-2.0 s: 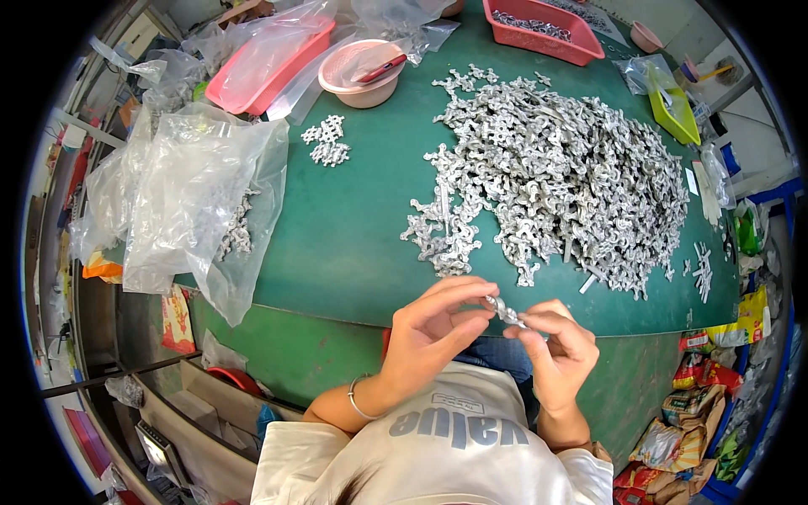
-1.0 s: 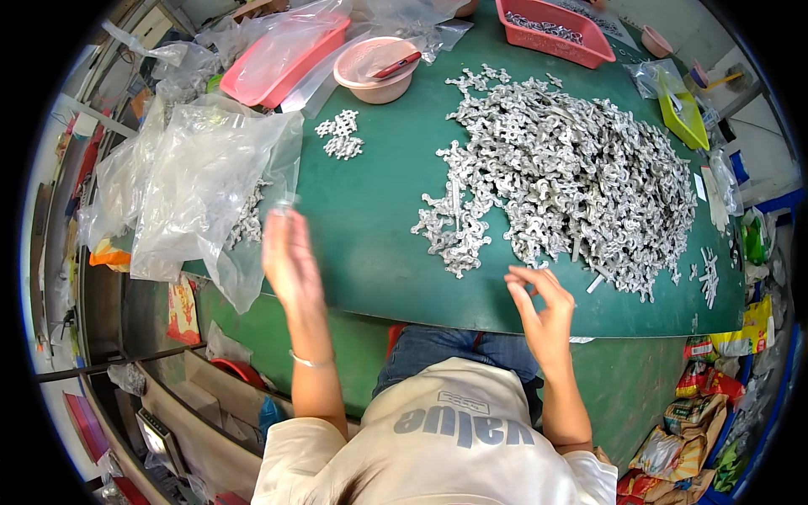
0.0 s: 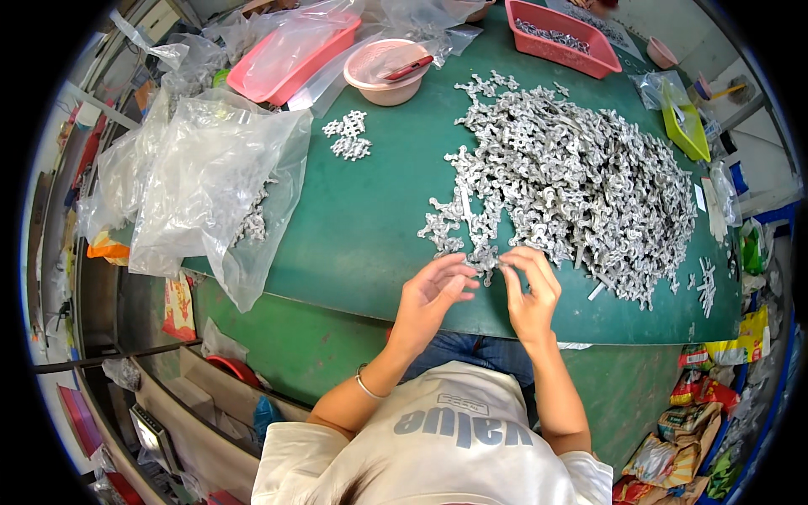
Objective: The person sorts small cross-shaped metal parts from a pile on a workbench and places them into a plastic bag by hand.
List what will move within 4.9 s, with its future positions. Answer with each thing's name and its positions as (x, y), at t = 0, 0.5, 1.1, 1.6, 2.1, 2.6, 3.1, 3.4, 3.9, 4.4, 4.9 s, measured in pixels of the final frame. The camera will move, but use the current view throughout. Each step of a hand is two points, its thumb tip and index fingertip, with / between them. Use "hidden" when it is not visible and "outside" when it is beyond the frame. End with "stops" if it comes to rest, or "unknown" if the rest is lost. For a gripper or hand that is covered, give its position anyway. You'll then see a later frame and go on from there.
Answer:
cross-shaped metal part: (486, 261) (490, 289) (501, 300) (500, 303) (504, 314) (507, 321) (295, 208) hidden hidden hidden hidden
cross-shaped metal part: hidden hidden hidden hidden hidden hidden hidden (481, 263) (505, 268) (506, 304) (512, 317)
left hand: (461, 281)/(465, 258) (483, 305)/(479, 271) (491, 313)/(487, 272) (491, 320)/(490, 271) (490, 328)/(498, 274) (488, 336)/(489, 261) (292, 220)/(281, 206) (361, 235)/(347, 211) (475, 295)/(475, 265) (487, 310)/(491, 292) (490, 325)/(496, 304)
right hand: (505, 268)/(506, 262) (494, 315)/(497, 300) (516, 326)/(510, 313) (521, 327)/(512, 319) (521, 336)/(531, 326) (517, 346)/(532, 333) (517, 283)/(518, 269) (489, 278)/(493, 252) (517, 274)/(524, 269) (521, 314)/(521, 297) (526, 326)/(529, 311)

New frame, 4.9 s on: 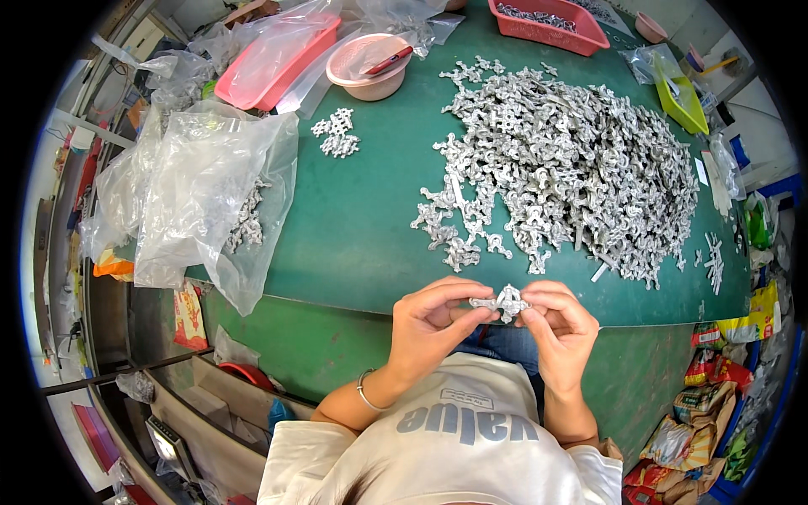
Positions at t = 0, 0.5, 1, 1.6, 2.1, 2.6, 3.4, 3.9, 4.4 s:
cross-shaped metal part: (506, 303) (511, 311) (509, 312) (508, 314) (508, 317) (509, 321) hidden hidden hidden
cross-shaped metal part: (497, 244) (497, 244) (497, 244) (497, 244) (497, 244) (497, 244) (497, 244) (486, 279) (520, 361)
left hand: (484, 313)/(488, 290) (480, 314)/(490, 307) (473, 304)/(488, 313) (475, 308)/(487, 311) (473, 314)/(489, 314) (472, 319)/(488, 318) (286, 229)/(274, 221) (473, 294)/(475, 270) (501, 359)/(506, 314)
right hand: (523, 312)/(525, 296) (525, 314)/(527, 304) (533, 304)/(524, 301) (534, 306)/(527, 303) (537, 311)/(525, 303) (537, 312)/(526, 305) (511, 259)/(516, 250) (506, 292)/(504, 281) (525, 352)/(537, 342)

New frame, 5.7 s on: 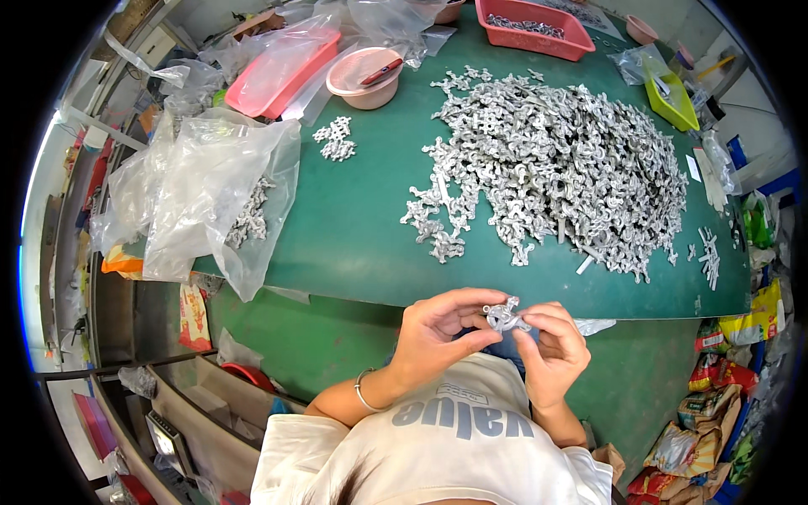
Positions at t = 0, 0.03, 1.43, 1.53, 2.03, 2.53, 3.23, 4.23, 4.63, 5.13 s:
cross-shaped metal part: (505, 316) (504, 311) (486, 273) (486, 274) (415, 231) hidden hidden hidden hidden hidden
cross-shaped metal part: hidden hidden hidden hidden hidden (445, 246) (448, 255) (478, 278) (474, 281) (478, 287)
left hand: (493, 336)/(500, 291) (493, 334)/(500, 290) (482, 307)/(492, 267) (483, 309)/(493, 268) (422, 253)/(420, 225) (326, 220)/(307, 201) (444, 270)/(446, 246) (461, 289)/(466, 255) (451, 288)/(459, 265) (453, 291)/(460, 270)
right hand: (511, 331)/(527, 317) (511, 329)/(527, 315) (507, 316)/(520, 295) (507, 317)/(521, 296) (495, 286)/(494, 267) (451, 259)/(455, 232) (490, 245)/(495, 240) (505, 272)/(508, 265) (497, 295)/(501, 273) (502, 301)/(503, 282)

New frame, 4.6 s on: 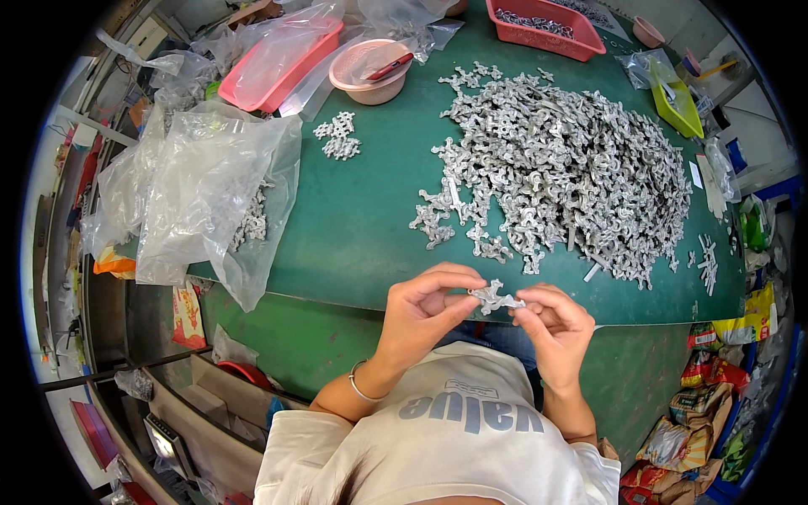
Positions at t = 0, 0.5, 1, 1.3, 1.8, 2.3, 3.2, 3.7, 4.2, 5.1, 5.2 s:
cross-shaped metal part: (494, 298) (499, 305) (501, 309) (503, 312) (503, 314) (492, 302) hidden hidden hidden hidden hidden
white woven sack: (580, 329) (580, 329) (580, 329) (580, 329) (580, 329) (580, 329) (580, 329) (584, 329) (575, 327) (563, 344) (562, 341)
left hand: (472, 305)/(481, 283) (474, 310)/(482, 289) (476, 313)/(484, 293) (478, 316)/(486, 295) (474, 321)/(490, 297) (475, 313)/(485, 282) (441, 247)/(440, 212) (470, 268)/(468, 237) (469, 272)/(466, 244) stops
right hand: (516, 311)/(520, 290) (521, 318)/(523, 300) (521, 322)/(525, 306) (523, 324)/(528, 307) (521, 336)/(525, 329) (508, 331)/(505, 320) (524, 318)/(526, 314) (544, 334)/(552, 321) (549, 332)/(549, 331) (520, 357)/(524, 346) (522, 355)/(528, 343)

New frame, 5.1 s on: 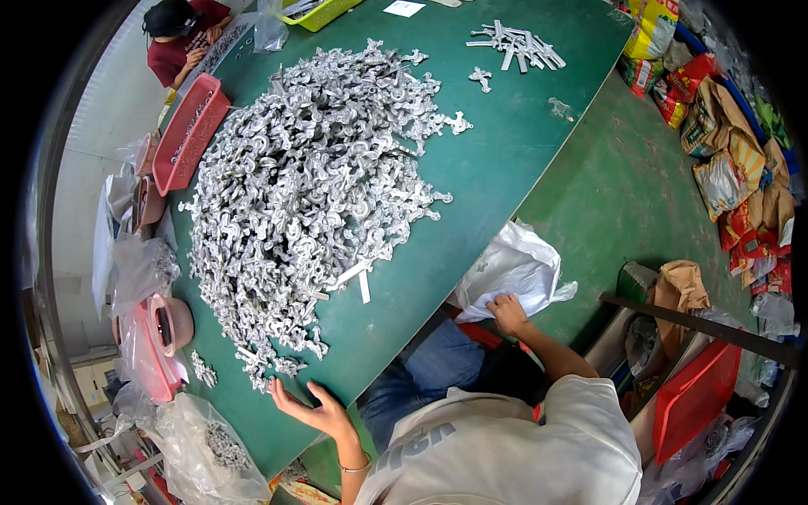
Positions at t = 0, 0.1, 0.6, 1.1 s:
left hand: (305, 386)/(277, 381) (305, 387)/(276, 383) (326, 381)/(299, 368) (484, 258)/(483, 198)
right hand: (497, 318)/(490, 307) (497, 315)/(490, 302) (482, 313)/(476, 287) (453, 302)/(460, 274)

